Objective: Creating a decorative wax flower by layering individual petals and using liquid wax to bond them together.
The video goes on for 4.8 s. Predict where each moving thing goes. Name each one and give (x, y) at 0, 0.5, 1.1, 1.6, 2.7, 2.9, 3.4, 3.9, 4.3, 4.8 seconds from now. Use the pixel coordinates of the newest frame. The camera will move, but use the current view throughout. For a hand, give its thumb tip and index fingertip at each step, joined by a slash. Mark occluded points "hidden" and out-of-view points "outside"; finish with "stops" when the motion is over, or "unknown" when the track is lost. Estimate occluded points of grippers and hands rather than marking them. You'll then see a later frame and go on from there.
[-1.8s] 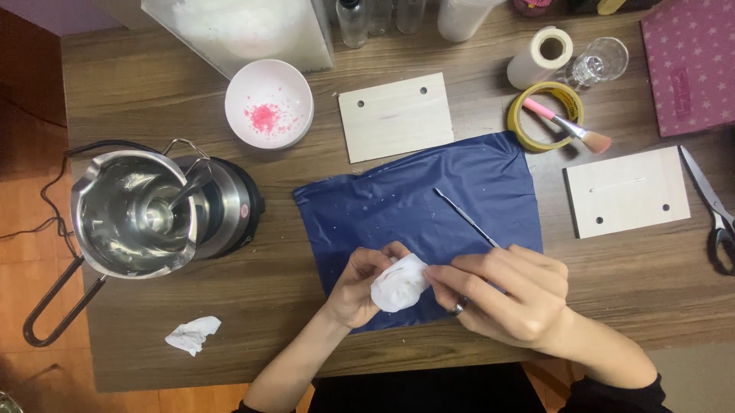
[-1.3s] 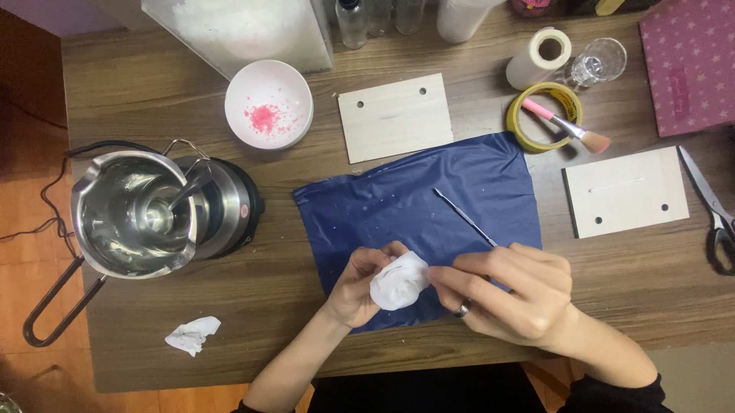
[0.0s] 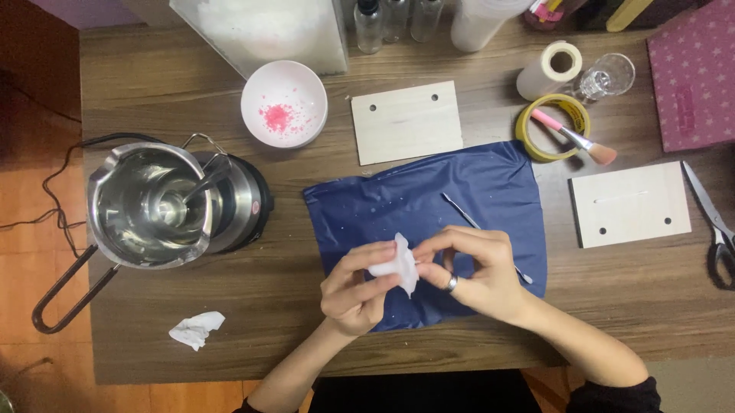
white wax flower: (399, 265) (401, 254) (405, 263) (411, 271) (414, 273) (414, 271) (415, 264) (414, 265) (387, 253) (396, 261)
left hand: (395, 275)/(403, 281) (394, 263)/(378, 235) (402, 272)/(396, 248) (396, 281)/(397, 258) (394, 276)/(396, 263) (390, 276)/(400, 247) (396, 257)/(407, 225) (400, 256)/(403, 253) (374, 256)/(377, 237) (388, 270)/(382, 243)
right hand: (413, 265)/(414, 258) (417, 252)/(417, 250) (424, 257)/(418, 259) (434, 266)/(421, 269) (441, 267)/(429, 270) (454, 271)/(435, 269) (462, 275)/(436, 262) (457, 274)/(430, 267) (423, 295)/(424, 293) (440, 267)/(437, 261)

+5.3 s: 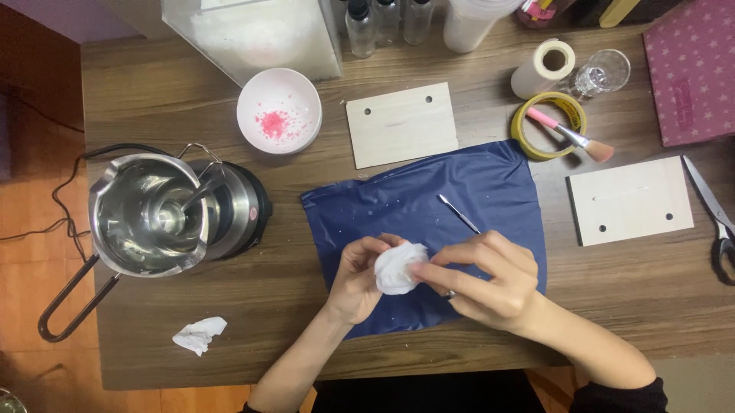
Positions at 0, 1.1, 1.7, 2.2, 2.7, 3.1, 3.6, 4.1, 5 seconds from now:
white wax flower: (399, 268) (400, 262) (416, 256) (409, 256) (411, 258) (402, 251) (404, 256) (394, 252) (414, 276)
left hand: (390, 268)/(388, 247) (389, 262)/(388, 246) (397, 266)/(396, 224) (400, 260)/(399, 240) (395, 259)/(394, 242) (388, 251)/(389, 232) (399, 248)/(402, 233) (382, 262)/(395, 228) (399, 260)/(414, 243)
right hand: (435, 274)/(419, 268) (424, 271)/(417, 267) (435, 261)/(433, 258) (427, 256)/(427, 256) (431, 258)/(424, 256) (443, 263)/(422, 257) (447, 265)/(416, 265) (440, 293)/(447, 278) (449, 290)/(432, 282)

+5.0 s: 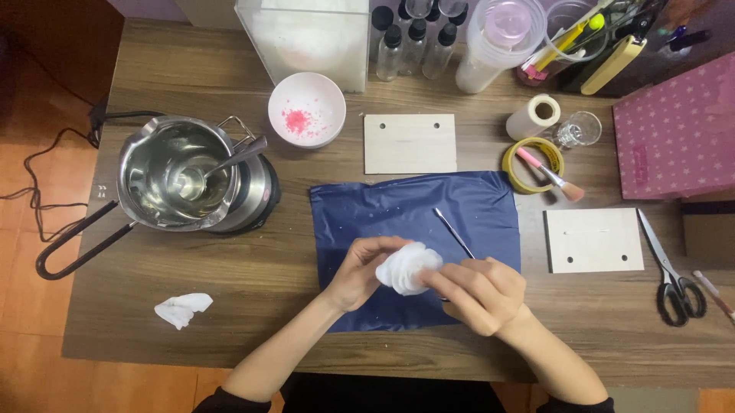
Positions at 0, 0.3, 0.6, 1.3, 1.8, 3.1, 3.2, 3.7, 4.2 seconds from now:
white wax flower: (409, 268) (408, 266) (414, 248) (389, 234) (415, 254) (380, 274) (376, 275) (338, 250) (350, 252)
metal spoon: (222, 166) (222, 166) (222, 166) (222, 166) (222, 166) (222, 166) (222, 166) (239, 161) (264, 146)
left hand: (395, 255)/(410, 242) (400, 255)/(408, 244) (398, 250)/(402, 229) (389, 235)/(391, 221) (406, 257)/(407, 243) (365, 275)/(371, 254) (363, 278)/(368, 258) (329, 252)/(331, 228) (340, 251)/(344, 225)
right hand: (442, 280)/(427, 271) (447, 276)/(422, 266) (448, 249)/(430, 246) (442, 256)/(440, 254) (433, 256)/(426, 253) (312, 171)/(314, 133) (263, 169)/(271, 121) (279, 124)/(266, 138) (317, 113)/(302, 123)

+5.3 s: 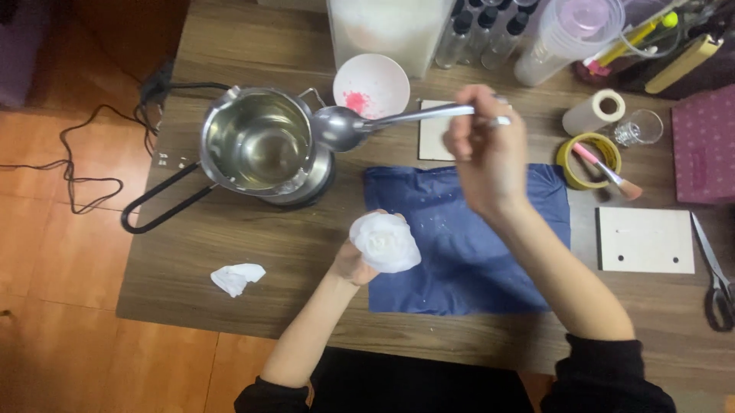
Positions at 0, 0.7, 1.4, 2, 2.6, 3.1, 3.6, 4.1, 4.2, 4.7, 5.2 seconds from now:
white wax flower: (385, 242) (454, 209) (431, 205) (442, 207) (444, 207) (446, 205) (443, 207) (441, 208) (440, 207) (444, 208) (435, 213)
metal spoon: (400, 118) (515, 224) (523, 223) (521, 224) (522, 226) (521, 226) (523, 226) (522, 223) (519, 223) (509, 223) (510, 226)
left hand: (369, 250)/(383, 223) (443, 213)/(452, 186) (417, 209)/(419, 186) (430, 211)/(436, 189) (428, 215)/(438, 192) (425, 213)/(439, 197) (426, 213)/(437, 190) (421, 215)/(433, 190) (422, 213)/(433, 190) (417, 216)/(436, 193) (386, 231)/(425, 198)
right hand: (483, 89)/(457, 97) (572, 207)/(552, 215) (581, 207)/(556, 217) (582, 210)/(556, 221) (582, 212)/(555, 224) (582, 213)/(555, 224) (585, 215)/(558, 225) (581, 212)/(555, 222) (580, 213)/(553, 221) (563, 215)/(538, 221) (563, 216)/(537, 225)

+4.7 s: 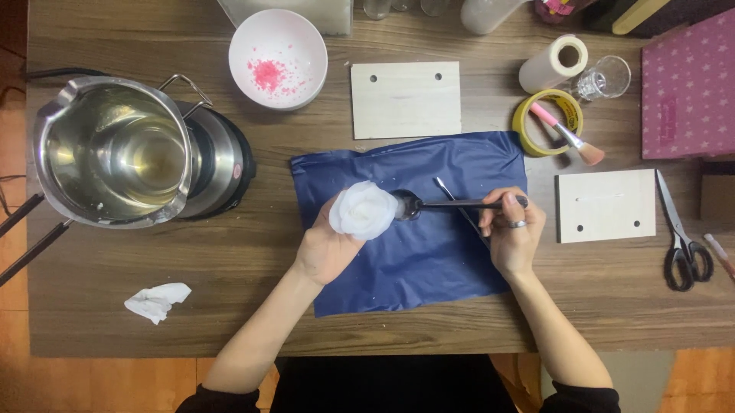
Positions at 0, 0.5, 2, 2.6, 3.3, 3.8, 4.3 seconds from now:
white wax flower: (363, 210) (364, 208) (357, 206) (357, 205) (357, 205) (358, 206) (344, 202)
metal spoon: (455, 204) (456, 208) (464, 203) (464, 206) (464, 206) (462, 195) (484, 188)
left hand: (330, 225)/(355, 191) (305, 237)/(351, 190) (338, 201)/(352, 186) (336, 198)/(348, 190) (339, 201)/(353, 188) (340, 201)/(356, 183) (329, 196)/(351, 176)
right hand: (511, 192)/(486, 199) (511, 194)/(485, 204) (525, 183)/(500, 196) (521, 185)/(497, 199) (521, 185)/(497, 199) (525, 184)/(500, 191) (552, 179)/(526, 185)

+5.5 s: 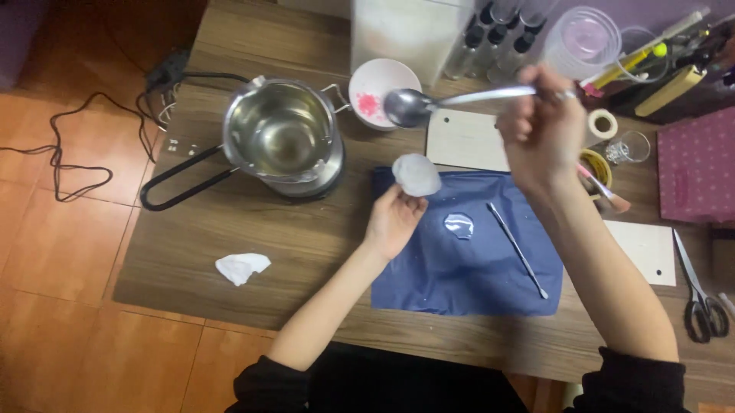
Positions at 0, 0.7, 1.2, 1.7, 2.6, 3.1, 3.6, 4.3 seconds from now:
white wax flower: (416, 174) (422, 167) (415, 169) (414, 166) (458, 254) (467, 246) (561, 225) (594, 225)
metal spoon: (471, 98) (333, 98) (350, 115) (383, 134) stops
left hand: (403, 181)/(409, 178) (409, 177)/(413, 167) (409, 170)/(415, 165) (403, 166)/(408, 163) (455, 242)/(463, 248) (446, 237)/(456, 251) (467, 239)/(474, 242) (533, 246)/(544, 221)
right hand: (541, 71)/(528, 85) (393, 53)/(371, 72) (387, 96)/(376, 79) (558, 208)/(558, 212) (525, 261)/(513, 252) (499, 236)/(490, 234) (593, 229)/(582, 226) (619, 219)/(614, 226)

